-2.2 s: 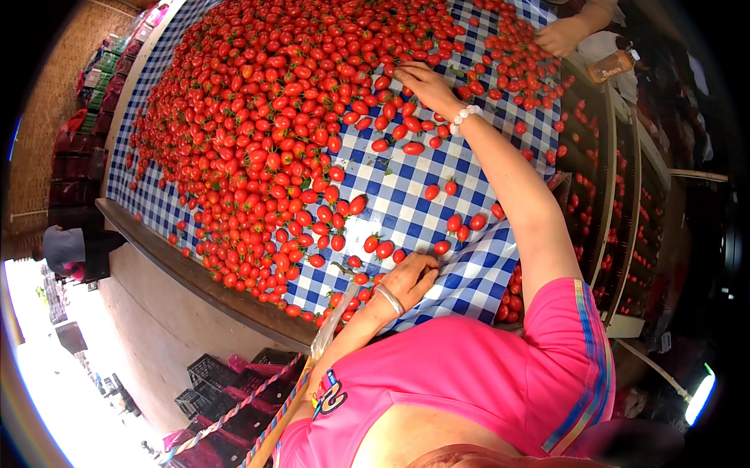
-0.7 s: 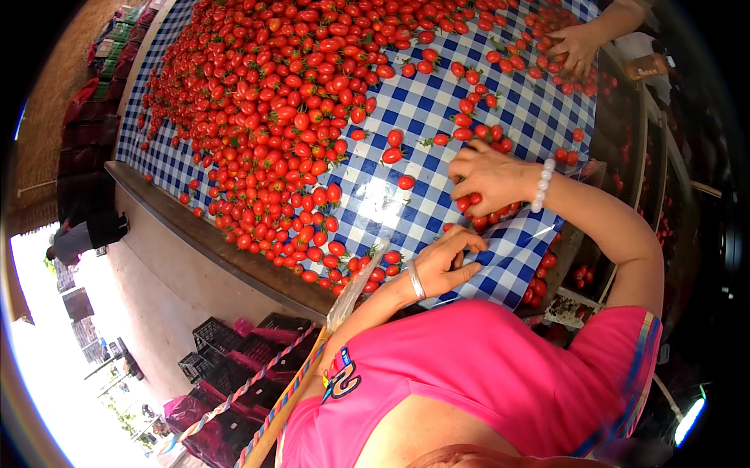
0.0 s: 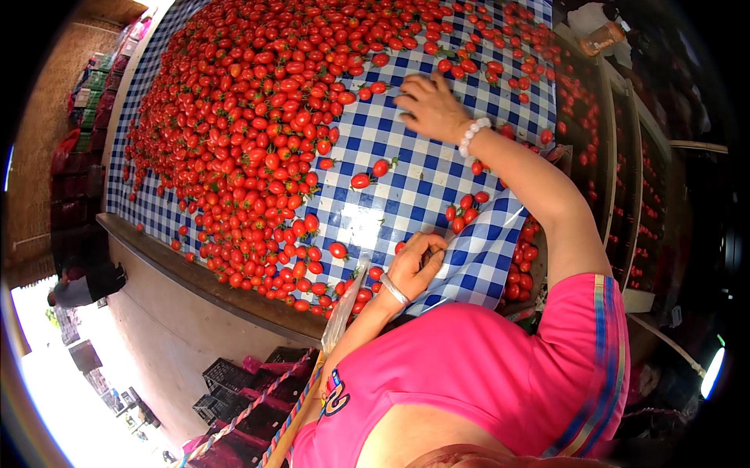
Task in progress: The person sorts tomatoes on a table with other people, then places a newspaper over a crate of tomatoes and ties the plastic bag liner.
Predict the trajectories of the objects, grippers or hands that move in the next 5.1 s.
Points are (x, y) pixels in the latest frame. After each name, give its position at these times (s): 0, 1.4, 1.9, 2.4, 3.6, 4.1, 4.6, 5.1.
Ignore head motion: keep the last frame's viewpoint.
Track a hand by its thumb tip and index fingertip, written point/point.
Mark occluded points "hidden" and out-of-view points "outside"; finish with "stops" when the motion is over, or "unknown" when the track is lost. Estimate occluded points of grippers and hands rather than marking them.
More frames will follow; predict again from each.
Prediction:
left hand: (442, 255)/(444, 245) (364, 232)/(364, 215) (349, 230)/(350, 217) (341, 234)/(337, 220) (361, 220)/(375, 215) (381, 219)/(391, 216) (376, 221)/(385, 220) (377, 221)/(386, 222)
right hand: (412, 113)/(406, 99) (306, 129)/(304, 118) (355, 126)/(351, 128) (473, 217)/(464, 211) (335, 126)/(322, 110) (494, 29)/(496, 24) (482, 58)/(481, 56) (490, 114)/(483, 98)

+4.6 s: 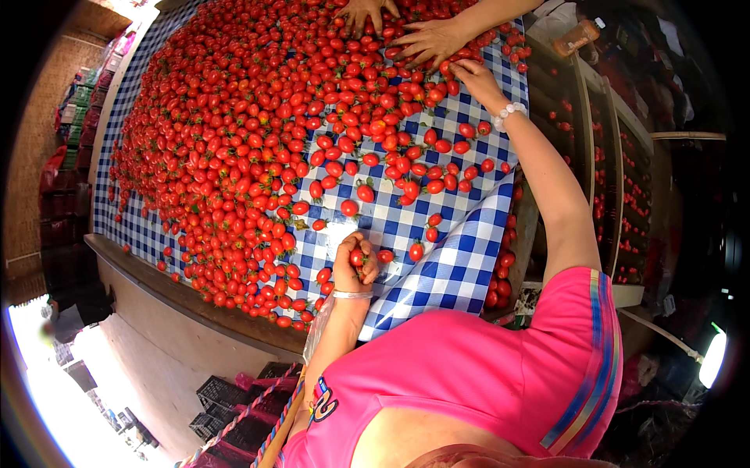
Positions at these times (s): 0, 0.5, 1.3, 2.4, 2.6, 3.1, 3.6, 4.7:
handful of cherry tomatoes: (356, 257) (358, 257) (362, 256) (364, 252) (365, 258) (400, 278) hidden hidden
left hand: (351, 237)/(360, 236) (352, 237)/(361, 237) (354, 235)/(363, 237) (345, 232)/(369, 223) (347, 235)/(372, 237) (396, 262)/(412, 258) (473, 277)/(482, 244) (432, 263)/(431, 242)
right hand: (452, 67)/(451, 65) (461, 123)/(454, 107) (507, 122)/(498, 120) (355, 180)/(344, 171) (342, 127)/(340, 108) (426, 173)/(411, 168) (467, 169)/(449, 159) (451, 66)/(441, 56)

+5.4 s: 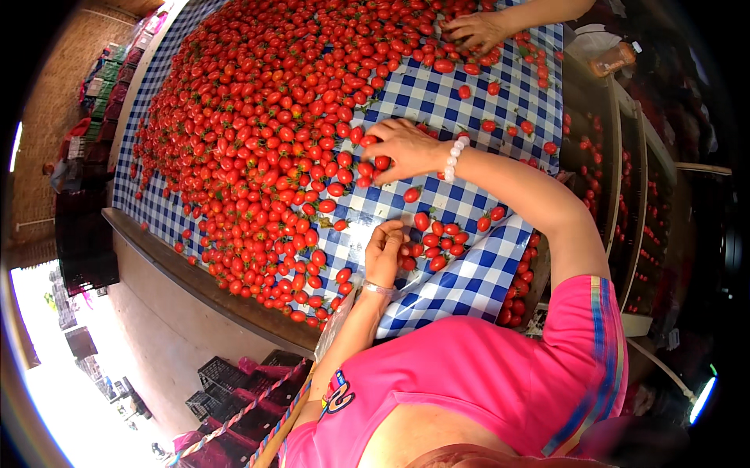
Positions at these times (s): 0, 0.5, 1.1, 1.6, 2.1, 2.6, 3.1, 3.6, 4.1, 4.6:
long metal hook rod: hidden hidden hidden hidden hidden hidden (459, 338) (468, 440) outside outside
left hand: (399, 230)/(402, 224) (390, 226)/(389, 218) (391, 218)/(397, 211) (443, 268)/(443, 244) (438, 260)/(441, 229) (439, 309)/(446, 290) (439, 273)/(443, 247) (480, 429)/(491, 430) (435, 447)/(443, 442) (479, 467)/(482, 465)
right hand: (386, 176)/(375, 156) (512, 110)/(508, 102) (336, 173)/(334, 167) (518, 225)/(515, 203) (579, 331)/(585, 324) (472, 372)/(482, 365) (437, 380)/(436, 385) outside outside outside

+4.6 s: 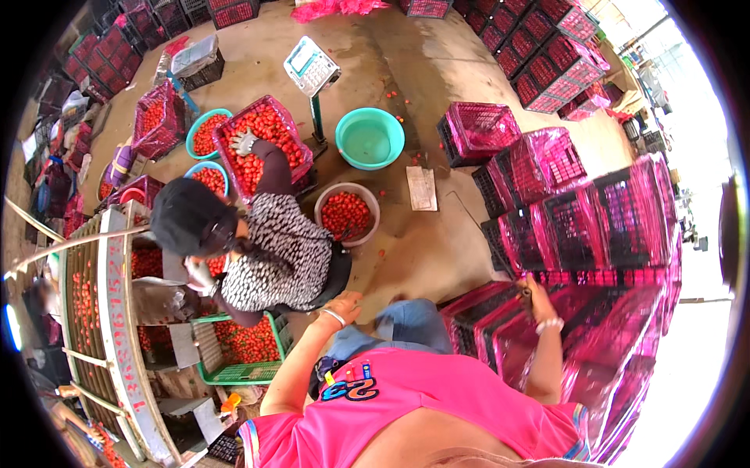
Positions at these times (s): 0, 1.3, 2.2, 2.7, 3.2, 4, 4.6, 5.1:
long metal hook rod: (492, 242) (320, 21) (268, 17) (244, 15) outside (220, 15) (229, 46) (229, 46)
tomato crate with pink plastic liner: (264, 146) (264, 146) (264, 146) (247, 94) (245, 52) (257, 61) stops
left hand: (359, 309)/(358, 298) (369, 73)/(365, 79) (262, 18)/(264, 17) (240, 15)/(243, 13) outside (259, 11)/(259, 12) (270, 33)/(272, 35) (261, 43)/(263, 47)
right hand: (531, 273)/(519, 283) outside/(359, 1) outside outside outside outside (238, 34)/(240, 38) (262, 59)/(267, 58)

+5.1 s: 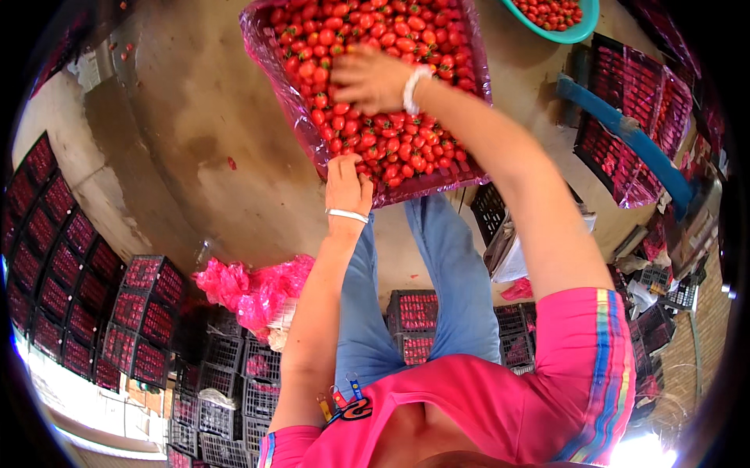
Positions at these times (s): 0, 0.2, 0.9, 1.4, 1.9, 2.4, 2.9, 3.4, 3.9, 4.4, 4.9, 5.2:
tomato crate with pink plastic liner: (375, 88) (375, 88) (378, 84) (371, 78) (376, 74) (371, 72) (372, 69) (371, 77) stops
newspaper sheet: (516, 255) (516, 255) (516, 255) (516, 255) (516, 255) (516, 255) (516, 255) (516, 255) (516, 255) (516, 255) (516, 255) (589, 267)
a few cherry tomatoes: hidden hidden hidden hidden hidden hidden hidden hidden (571, 145) (610, 212) hidden hidden
left hand: (364, 174)/(359, 152) (367, 168)/(372, 140) (352, 161)/(353, 147) (383, 33)/(378, 19) (373, 5)/outside (321, 28)/(314, 34) (341, 54)/(342, 46) (401, 78)/(381, 62) (479, 253)/(489, 217) (399, 278)/(397, 249) (405, 299)/(403, 278) (401, 296)/(400, 278)
right hand: (367, 103)/(346, 94) (390, 44)/(371, 17) (484, 136)/(488, 122) (470, 78)/(481, 81) (468, 81)/(479, 83) (467, 79)/(478, 82) (467, 82)/(477, 86) (474, 84)/(492, 73) (585, 135)/(579, 135) (626, 220)/(620, 206) (514, 219)/(516, 225) (514, 223)/(514, 227)

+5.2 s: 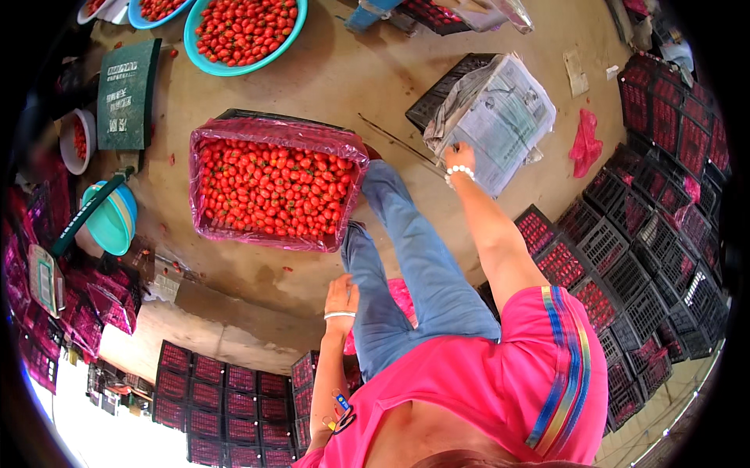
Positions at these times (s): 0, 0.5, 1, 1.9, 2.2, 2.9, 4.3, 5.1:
newspaper sheet: (500, 123) (506, 122) (479, 94) (475, 87) (484, 83) (451, 98) (286, 184) (287, 176)
left hand: (354, 287)/(348, 277) (360, 268)/(355, 259) (343, 285)/(343, 279) (363, 267)/(363, 260) (363, 267)/(363, 261) (361, 232)/(345, 224) (322, 228)/(303, 228) (278, 234)/(281, 229)
right hand: (446, 147)/(455, 146) (487, 167)/(488, 160) (496, 137)/(494, 138) (491, 133)/(495, 125) (496, 125)/(500, 124) (482, 110)/(495, 103) (323, 160)/(324, 151) (357, 126)/(361, 127)

